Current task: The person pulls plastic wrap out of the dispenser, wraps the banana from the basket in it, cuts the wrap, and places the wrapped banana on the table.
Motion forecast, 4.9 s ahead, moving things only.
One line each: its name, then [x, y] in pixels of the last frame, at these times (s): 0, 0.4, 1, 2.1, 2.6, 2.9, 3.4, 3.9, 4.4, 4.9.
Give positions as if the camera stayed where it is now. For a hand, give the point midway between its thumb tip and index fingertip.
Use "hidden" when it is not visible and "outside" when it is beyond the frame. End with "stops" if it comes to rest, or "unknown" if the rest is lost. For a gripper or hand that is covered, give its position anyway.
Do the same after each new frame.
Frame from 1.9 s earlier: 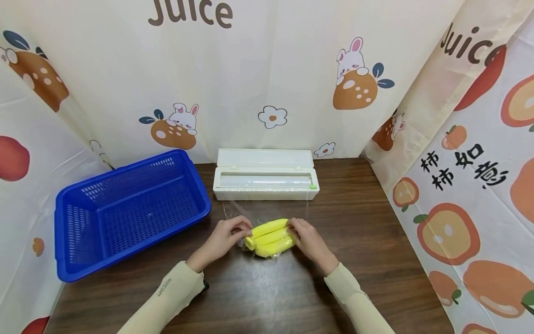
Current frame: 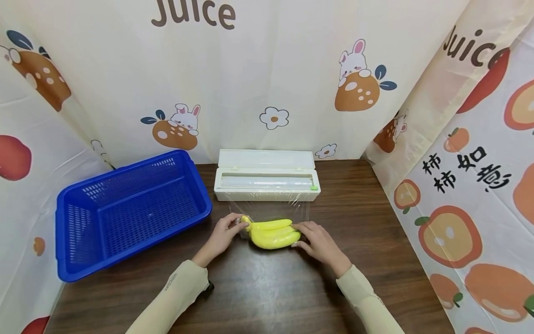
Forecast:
bunch of yellow bananas: [273, 234] [270, 222] [268, 212] [270, 207] [271, 209] [271, 208] [276, 209] stops
sheet of clear plastic wrap: [269, 214] [269, 210] [268, 208] [269, 204] [272, 206] [273, 206] [281, 207] stops
left hand: [247, 223] [244, 210] [241, 206] [265, 203] [269, 214] [271, 206] [301, 186] [314, 188] stops
right hand: [292, 238] [292, 222] [291, 210] [291, 202] [312, 199] [316, 189] stops

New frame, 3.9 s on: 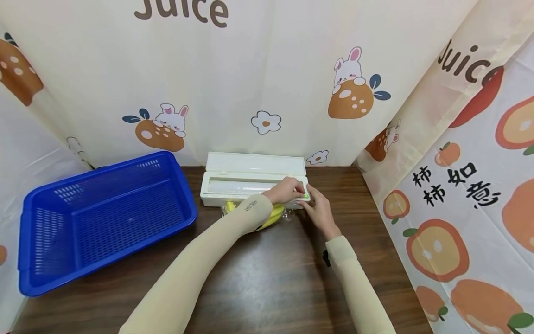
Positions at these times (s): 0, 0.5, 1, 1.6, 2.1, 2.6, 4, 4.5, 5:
green slide cutter: [305, 195] [304, 195] [304, 195] [301, 195] [295, 195] [296, 195] [288, 195] [285, 196] [279, 196]
left hand: [305, 195] [305, 198] [302, 197] [300, 197] [293, 197] [295, 198] [288, 199] [286, 199] [280, 198]

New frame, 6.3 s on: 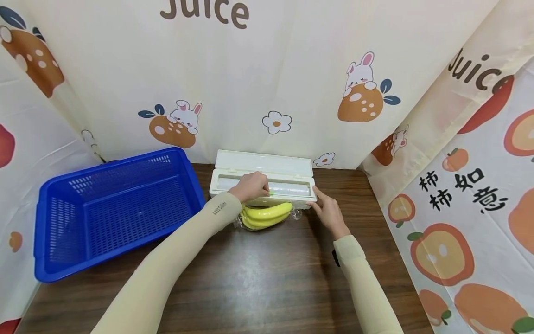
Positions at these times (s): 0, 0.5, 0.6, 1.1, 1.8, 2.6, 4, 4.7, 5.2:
green slide cutter: [270, 193] [269, 193] [268, 193] [264, 192] [248, 191] [238, 190] [225, 188] hidden hidden
left hand: [269, 197] [267, 197] [267, 197] [264, 196] [246, 195] [237, 194] [225, 192] [216, 184] [223, 188]

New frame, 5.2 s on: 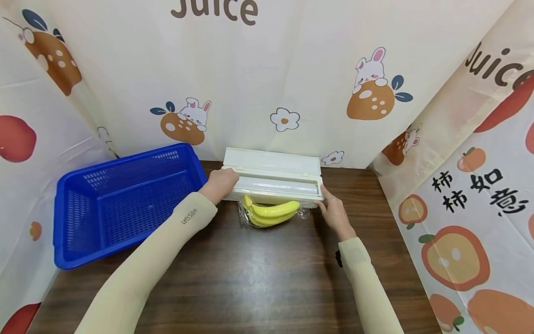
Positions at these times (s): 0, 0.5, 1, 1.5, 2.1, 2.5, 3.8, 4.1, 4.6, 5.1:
bunch of yellow bananas: [270, 212] [270, 212] [270, 212] [272, 210] [271, 209] [271, 210] [271, 225] [270, 230] stops
sheet of clear plastic wrap: [271, 212] [271, 212] [273, 209] [275, 208] [274, 208] [272, 208] [271, 222] [269, 228] stops
left hand: [230, 185] [237, 189] [248, 200] [277, 210] [277, 209] [276, 209] [276, 220] [275, 225] [276, 222] [278, 230]
right hand: [319, 193] [316, 193] [311, 199] [304, 199] [299, 198] [294, 199] [292, 221] [293, 225] stops

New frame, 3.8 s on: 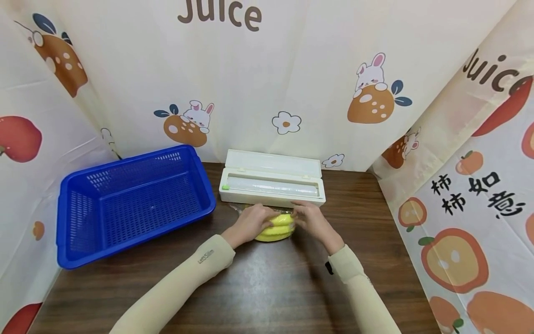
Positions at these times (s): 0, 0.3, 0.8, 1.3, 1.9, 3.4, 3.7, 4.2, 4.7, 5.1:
bunch of yellow bananas: [272, 226] [271, 231] [271, 233] stops
sheet of clear plastic wrap: [273, 224] [271, 229] [271, 232] [271, 233] stops
left hand: [278, 221] [277, 226] [277, 223] [280, 231] [275, 229] [257, 236] [257, 237] [248, 231] stops
right hand: [294, 222] [294, 226] [290, 226] [291, 228] [283, 233] [280, 233] [280, 233] [281, 232] stops

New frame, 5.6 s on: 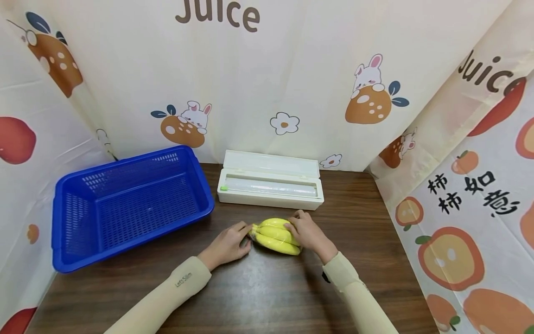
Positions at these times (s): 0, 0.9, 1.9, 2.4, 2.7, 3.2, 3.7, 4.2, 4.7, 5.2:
bunch of yellow bananas: [276, 236] [279, 234] [286, 233] [286, 233] [287, 233] [287, 233] [287, 233] [287, 233] [283, 228] [281, 227]
sheet of clear plastic wrap: [276, 236] [279, 234] [287, 233] [288, 233] [288, 233] [289, 233] [289, 233] [289, 233] [282, 229] [281, 228]
right hand: [286, 225] [260, 234] [257, 236] [261, 230] [260, 229] [262, 227] [263, 225] [263, 223] [303, 222] [296, 233]

